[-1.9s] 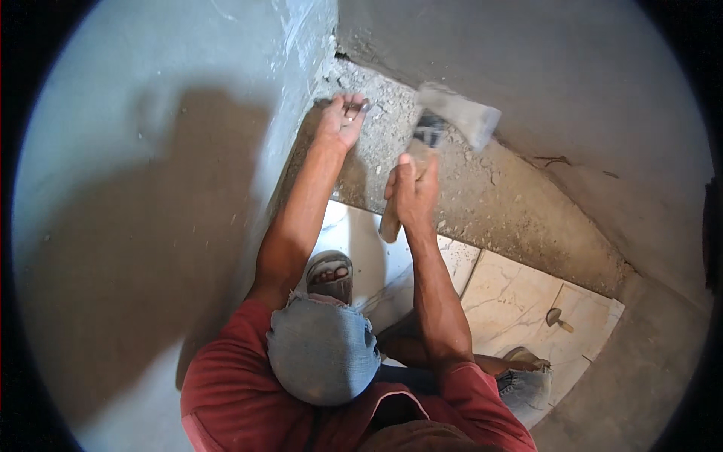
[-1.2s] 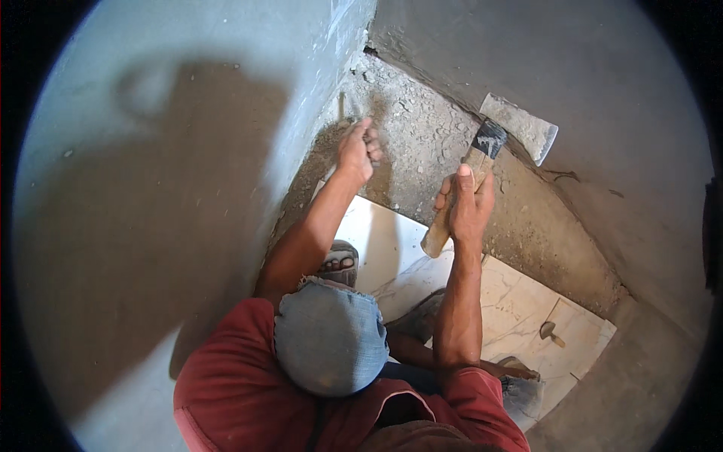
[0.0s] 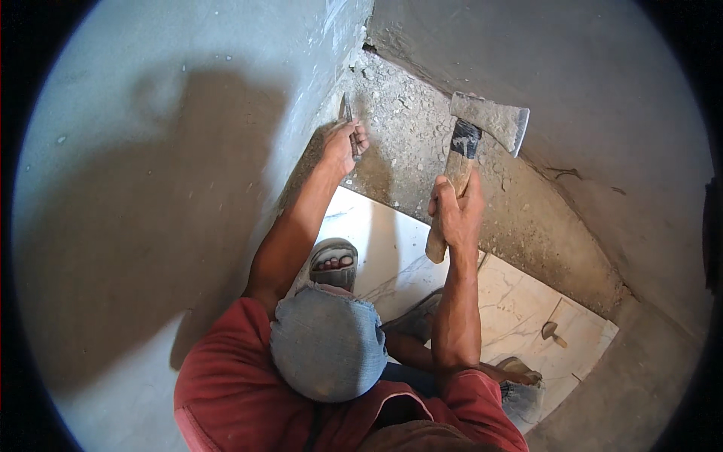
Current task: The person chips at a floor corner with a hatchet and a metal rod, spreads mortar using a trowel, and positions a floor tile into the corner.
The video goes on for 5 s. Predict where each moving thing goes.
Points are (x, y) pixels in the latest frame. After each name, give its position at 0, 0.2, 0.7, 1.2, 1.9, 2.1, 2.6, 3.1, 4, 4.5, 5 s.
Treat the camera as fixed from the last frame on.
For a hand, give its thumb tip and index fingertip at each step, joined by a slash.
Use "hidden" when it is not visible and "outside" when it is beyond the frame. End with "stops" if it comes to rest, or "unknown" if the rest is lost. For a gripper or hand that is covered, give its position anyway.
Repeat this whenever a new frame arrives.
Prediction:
wooden-handled hatchet: (463, 147) (466, 151) (391, 159) (374, 161) (410, 231) (409, 183) (381, 151) (365, 168) (377, 197) (410, 226) (383, 144)
metal chisel rod: (350, 127) (350, 119) (353, 107) (342, 116) (357, 111) (356, 116) (346, 111) (342, 111) (341, 104) (348, 106) (348, 103)
left hand: (352, 119)/(358, 118) (349, 110)/(356, 109) (356, 103)/(357, 97) (348, 109)/(349, 108) (359, 102)/(358, 102) (357, 104)/(362, 106) (353, 103)/(350, 105) (348, 100)/(344, 99) (342, 96)/(344, 98) (348, 93)/(348, 97) (351, 98)/(359, 98)
right hand: (443, 176)/(449, 170) (438, 175)/(446, 170) (400, 168)/(410, 158) (397, 177)/(404, 166) (399, 200)/(406, 186) (409, 190)/(411, 181) (405, 170)/(410, 162) (393, 181)/(393, 168) (381, 190)/(385, 180) (390, 189)/(387, 173) (397, 172)/(398, 159)

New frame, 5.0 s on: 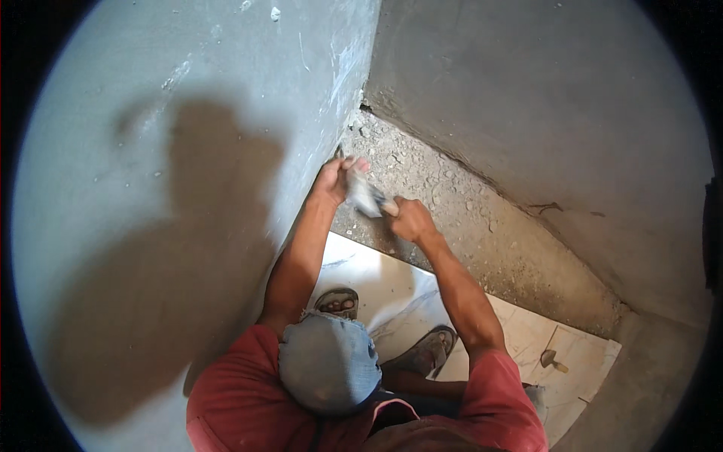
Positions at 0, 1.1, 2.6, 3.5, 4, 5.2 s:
wooden-handled hatchet: (376, 199) (389, 269) (453, 205) (479, 179) (486, 179) (529, 180)
metal chisel rod: (343, 160) (347, 166) (360, 142) (375, 140) (381, 133) (366, 133)
left hand: (346, 155)/(354, 155) (347, 151)/(355, 152) (372, 150)/(374, 158) (371, 131)/(374, 128) (379, 126)/(380, 127) (359, 124)/(363, 124)
right hand: (389, 223)/(390, 212) (383, 237)/(384, 227) (451, 230)/(460, 230) (465, 194)/(464, 194) (457, 175)/(452, 178) (497, 177)/(483, 177)

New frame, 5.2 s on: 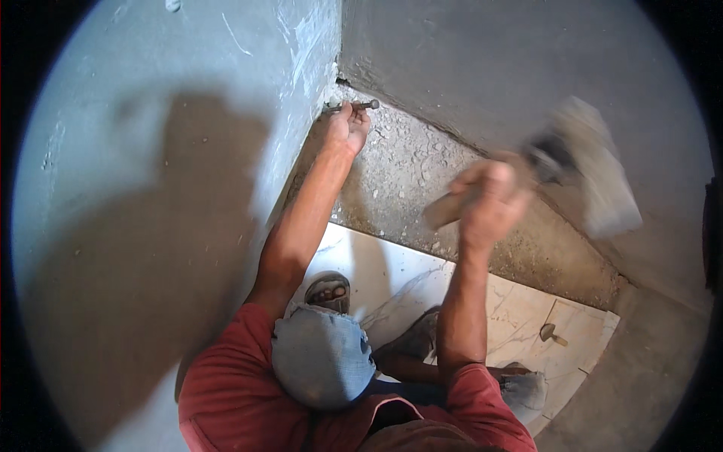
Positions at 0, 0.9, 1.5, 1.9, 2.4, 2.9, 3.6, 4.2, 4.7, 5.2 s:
wooden-handled hatchet: (538, 165) (516, 140) (456, 147) (457, 165) (453, 169) (521, 194) (420, 157) (456, 169) (449, 168) (437, 194)
metal chisel rod: (352, 107) (347, 103) (347, 111) (355, 145) (358, 126) (369, 104) (355, 113) (326, 124) (338, 136) (341, 112)
left hand: (344, 98)/(349, 98) (335, 96)/(343, 95) (342, 101)/(346, 100) (363, 150)/(367, 150) (358, 118)/(366, 116) (367, 96)/(374, 95) (353, 102)/(360, 104) (329, 108)/(331, 107) (337, 124)/(345, 123) (332, 103)/(339, 98)
right hand: (502, 161)/(484, 158) (468, 153)/(462, 153) (414, 154)/(417, 151) (436, 178)/(439, 185) (431, 187)/(436, 192) (487, 181)/(474, 182) (399, 185)/(402, 185) (431, 191)/(435, 190) (425, 190)/(429, 189) (388, 196)/(398, 182)

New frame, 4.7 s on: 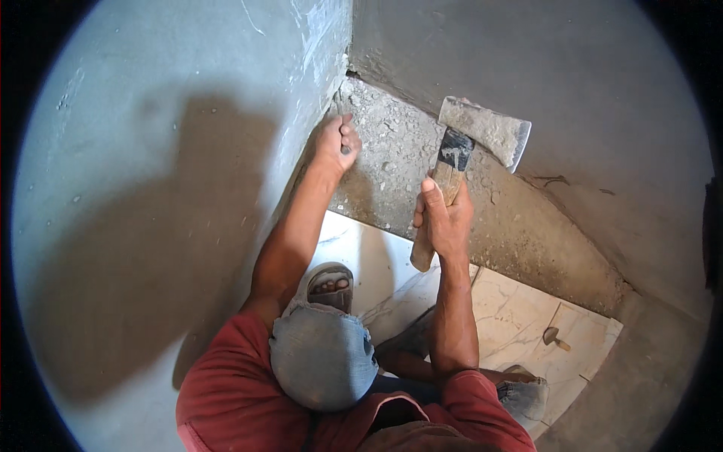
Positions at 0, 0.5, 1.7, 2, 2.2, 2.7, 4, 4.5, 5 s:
wooden-handled hatchet: (454, 157) (441, 182) (478, 159) (471, 150) (480, 154) (467, 155) (473, 156) (463, 164) (418, 121)
metal chisel rod: (342, 127) (346, 102) (353, 113) (379, 141) (352, 120) (340, 110) (406, 158) (376, 112) (390, 97)
left hand: (342, 114)/(350, 113) (337, 93)/(345, 88) (359, 115)/(364, 117) (381, 134)/(388, 137) (356, 126)/(365, 128) (348, 118)/(354, 122) (396, 162)/(392, 164) (379, 111)/(384, 116) (389, 80)/(393, 86)
right hand: (429, 178)/(434, 178) (392, 183)/(402, 170) (458, 175)/(462, 180) (453, 167)/(454, 170) (457, 174)/(462, 177) (445, 177)/(449, 181) (449, 179)/(455, 181) (444, 186)/(451, 187) (416, 145)/(429, 135)

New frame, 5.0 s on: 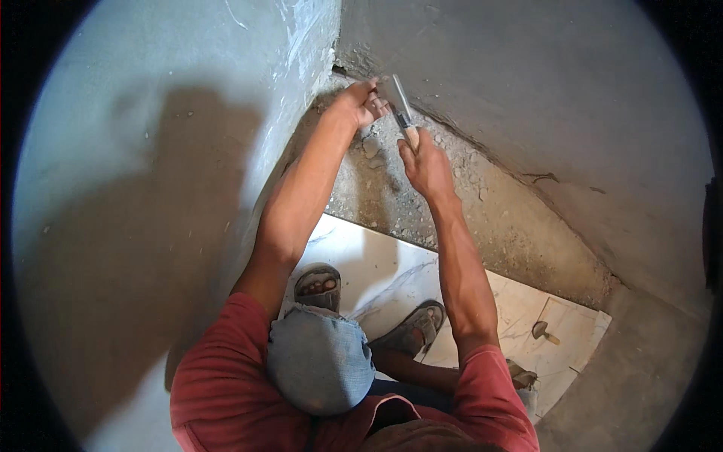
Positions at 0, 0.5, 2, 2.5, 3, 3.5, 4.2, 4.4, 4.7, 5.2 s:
wooden-handled hatchet: (404, 120) (409, 121) (425, 121) (453, 164) (442, 157) (392, 102) (400, 100) (418, 120) (456, 158) (438, 156)
metal chisel rod: (375, 95) (378, 100) (369, 78) (356, 136) (367, 106) (358, 76) (372, 82) (368, 103) (352, 124) (353, 99)
left hand: (374, 78)/(379, 83) (381, 87)/(383, 95) (362, 68)/(366, 71) (359, 127)/(366, 130) (371, 93)/(376, 96) (357, 66)/(359, 68) (370, 68)/(378, 69) (365, 90)/(367, 92) (353, 123)/(359, 124) (357, 95)/(359, 97)
right hand: (402, 144)/(415, 134) (401, 145)/(409, 145) (396, 128)/(406, 119) (431, 180)/(436, 184) (423, 180)/(429, 181) (386, 126)/(397, 122) (399, 125)/(409, 124) (404, 150)/(413, 149) (432, 179)/(437, 184) (419, 178)/(428, 180)

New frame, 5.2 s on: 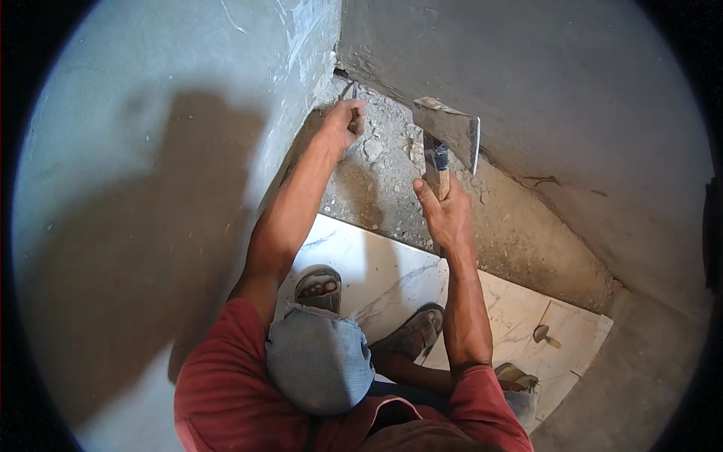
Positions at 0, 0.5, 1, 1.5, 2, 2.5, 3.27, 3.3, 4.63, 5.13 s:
wooden-handled hatchet: (438, 158) (446, 155) (383, 103) (413, 128) (431, 152) (450, 156) (420, 172) (421, 180) (462, 179) (458, 190)
metal chisel rod: (355, 102) (357, 104) (357, 87) (350, 111) (337, 100) (365, 120) (370, 122) (369, 121) (399, 109) (401, 106)
left hand: (359, 98)/(361, 100) (362, 95)/(362, 100) (353, 71)/(357, 74) (353, 105)/(358, 108) (343, 95)/(348, 97) (366, 117)/(376, 120) (372, 114)/(383, 116) (372, 114)/(383, 116) (389, 91)/(396, 95) (390, 92)/(402, 96)
right hand: (419, 180)/(429, 182) (415, 170)/(427, 172) (385, 129)/(396, 129) (395, 155)/(403, 155) (413, 175)/(419, 182) (425, 176)/(433, 182) (404, 192)/(417, 189) (403, 195)/(416, 190) (422, 176)/(428, 172) (431, 164)/(434, 163)

